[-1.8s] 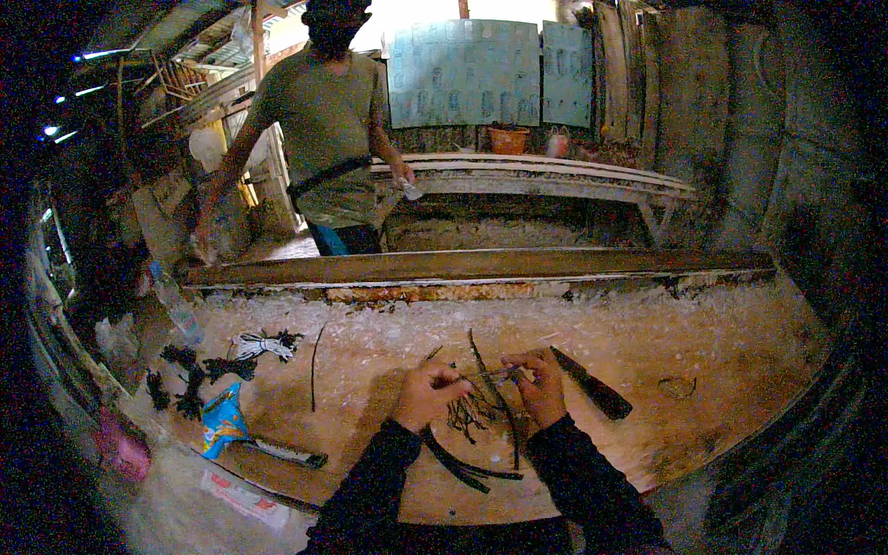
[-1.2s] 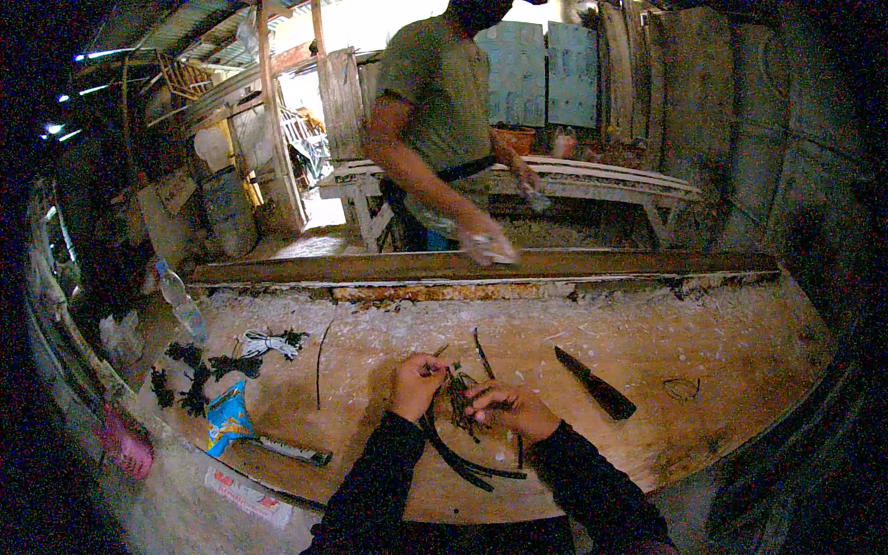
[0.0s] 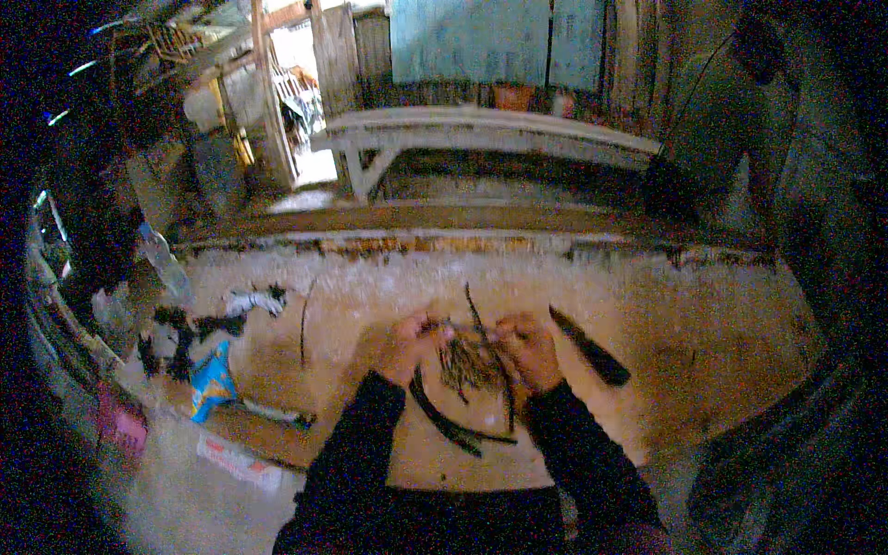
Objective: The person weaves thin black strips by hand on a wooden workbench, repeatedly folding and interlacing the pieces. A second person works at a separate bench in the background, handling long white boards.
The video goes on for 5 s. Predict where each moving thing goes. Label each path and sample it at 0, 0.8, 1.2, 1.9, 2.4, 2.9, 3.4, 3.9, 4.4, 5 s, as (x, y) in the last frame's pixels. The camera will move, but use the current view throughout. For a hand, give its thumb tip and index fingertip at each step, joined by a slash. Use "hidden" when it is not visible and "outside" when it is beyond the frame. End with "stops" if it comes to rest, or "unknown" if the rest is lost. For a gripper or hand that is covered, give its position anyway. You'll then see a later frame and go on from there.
thin black strand: (469, 329) (447, 329) (447, 328) (446, 336) (450, 341) (459, 348) (447, 329) (450, 338) (468, 338) (449, 329)
left hand: (451, 331)/(446, 330) (425, 325)/(423, 320) (423, 322)/(420, 318) (428, 322)/(427, 319) (437, 332)/(436, 326) (450, 348)/(450, 343) (425, 323)/(422, 319) (434, 330)/(430, 324) (450, 346)/(445, 339) (431, 322)/(424, 321)
right hand: (494, 340)/(498, 337) (477, 349)/(476, 350) (475, 348)/(475, 347) (472, 353)/(473, 353) (471, 353)/(470, 355) (470, 358)/(470, 358) (477, 349)/(476, 350) (474, 365)/(469, 358) (490, 344)/(492, 339) (478, 349)/(476, 344)

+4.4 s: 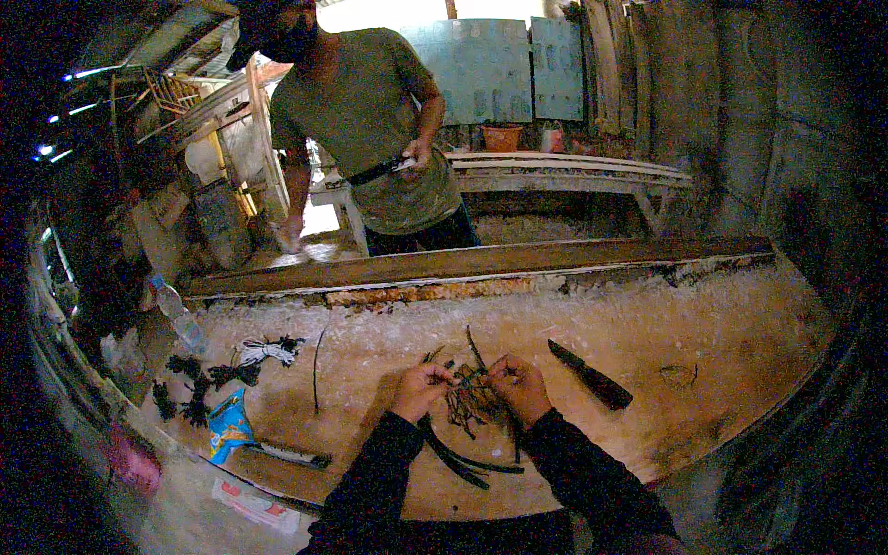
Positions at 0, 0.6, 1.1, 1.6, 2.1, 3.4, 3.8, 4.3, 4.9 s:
thin black strand: (472, 377) (453, 370) (458, 383) (502, 384) (446, 383) (497, 381) (442, 384) (454, 387) (495, 386)
left hand: (455, 386)/(451, 380) (436, 365)/(430, 365) (443, 371)/(438, 368) (497, 419)/(490, 413) (433, 365)/(426, 364) (477, 391)/(469, 395) (438, 362)/(428, 364) (450, 372)/(446, 369) (485, 424)/(476, 418)
right hand: (492, 381)/(493, 377) (481, 387)/(479, 382) (476, 400)/(474, 399) (506, 369)/(505, 358) (465, 408)/(463, 401) (509, 363)/(508, 357) (463, 413)/(456, 405) (467, 414)/(466, 410) (511, 371)/(503, 365)

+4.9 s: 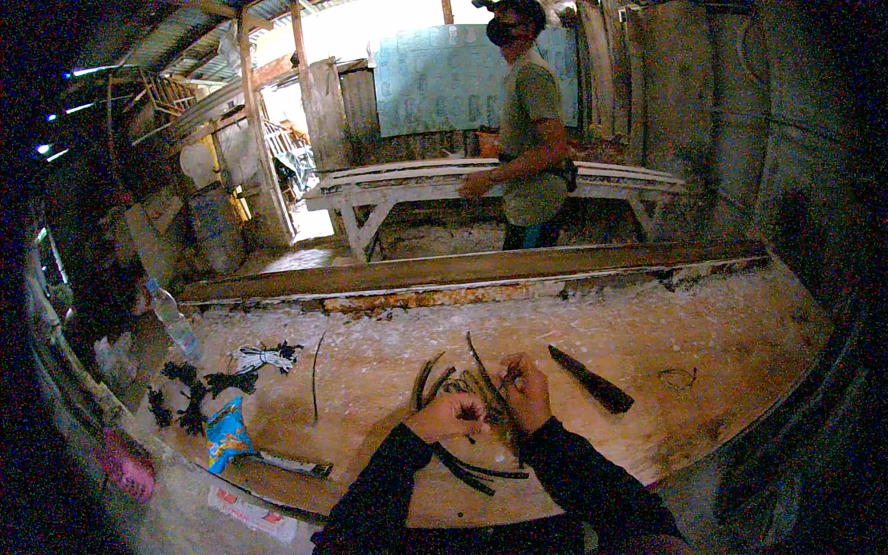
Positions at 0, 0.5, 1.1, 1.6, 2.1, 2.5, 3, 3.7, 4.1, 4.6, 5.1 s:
thin black strand: (497, 393) (462, 381) (455, 399) (488, 392) (506, 394) (488, 373) (453, 381) (450, 392) (453, 395) hidden hidden
left hand: (487, 431)/(478, 425) (441, 372)/(435, 374) (444, 379)/(444, 379) (480, 406)/(478, 400) (505, 429)/(503, 432) (464, 387)/(466, 387) (434, 372)/(432, 373) (444, 376)/(437, 379) (449, 375)/(442, 378) (448, 373)/(445, 361) (452, 382)/(459, 364)
right hand: (513, 377)/(505, 371) (480, 396)/(481, 391) (463, 431)/(460, 428) (499, 384)/(503, 383) (509, 375)/(507, 371) (509, 374)/(512, 370) (477, 401)/(484, 398) (462, 431)/(470, 424) (463, 437)/(470, 426) (497, 394)/(512, 392) (495, 395)/(497, 389)

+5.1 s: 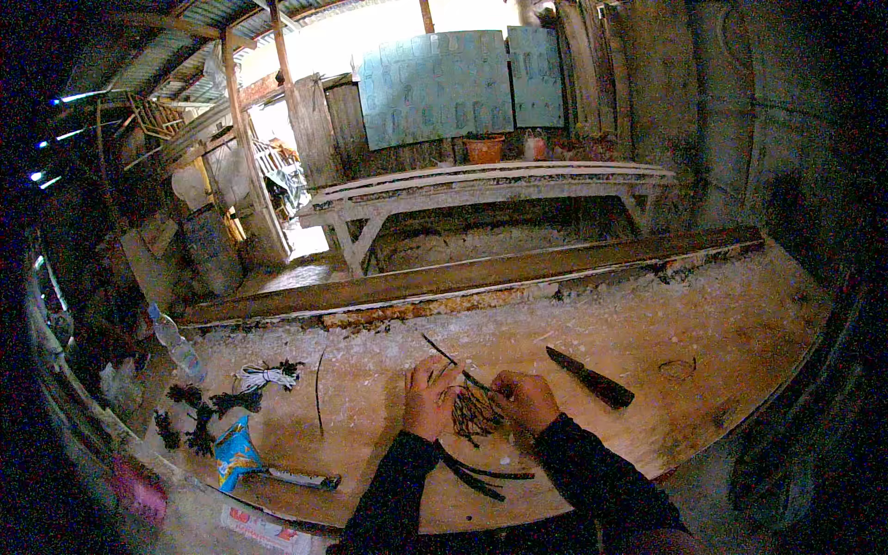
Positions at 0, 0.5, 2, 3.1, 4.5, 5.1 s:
long flat black strip: (483, 387) (479, 386) (467, 332) (477, 360) (441, 361) (433, 382)
left hand: (453, 389)/(459, 371) (418, 377)/(424, 364) (433, 384)/(430, 378) (472, 399)/(472, 390) (464, 390)/(464, 393) (470, 395)/(473, 394)
right hand: (496, 399)/(497, 393) (490, 398)/(492, 394) (526, 380)/(520, 371) (482, 404)/(483, 395) (485, 416)/(477, 402) (486, 395)/(485, 394)

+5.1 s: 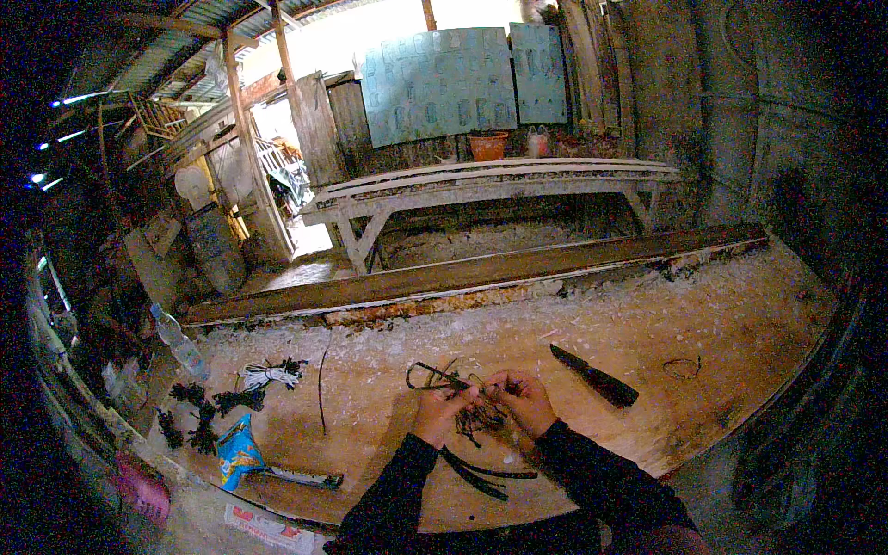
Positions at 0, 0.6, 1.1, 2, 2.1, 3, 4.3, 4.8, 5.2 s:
long flat black strip: (436, 377) (438, 375) (452, 368) (467, 360) (472, 359) (480, 352) (483, 390) (491, 397) (485, 391)
left hand: (473, 390)/(476, 388) (474, 389)/(474, 385) (481, 393)/(481, 391) (485, 393)/(475, 389) (484, 392)/(475, 388) (473, 389)/(471, 386) (482, 393)/(478, 377) (489, 400)/(487, 387) (488, 391)/(478, 377)

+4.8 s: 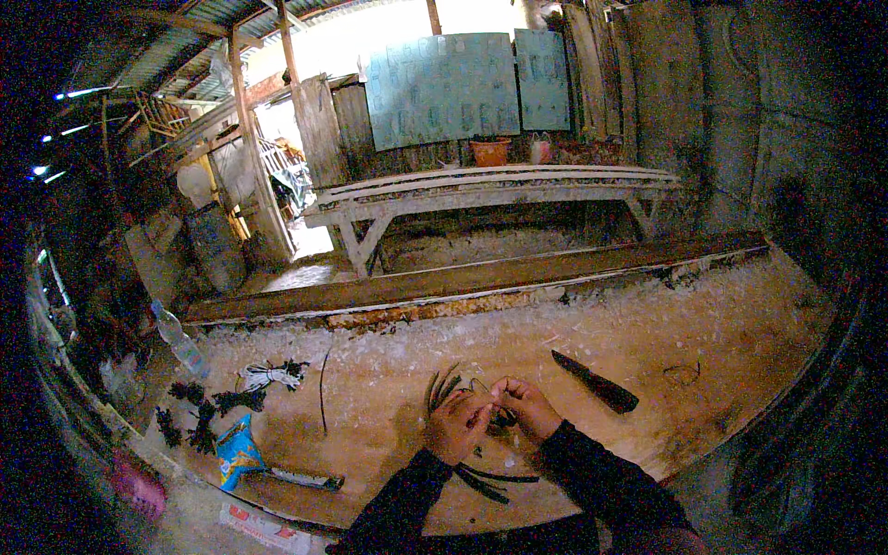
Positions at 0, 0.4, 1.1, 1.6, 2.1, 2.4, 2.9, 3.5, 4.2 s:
left hand: (491, 408)/(489, 395) (489, 399)/(480, 385) (479, 400)/(469, 368) (484, 400)/(468, 369) (476, 398)/(476, 375) (476, 395)/(473, 385) (481, 397)/(480, 393) stops

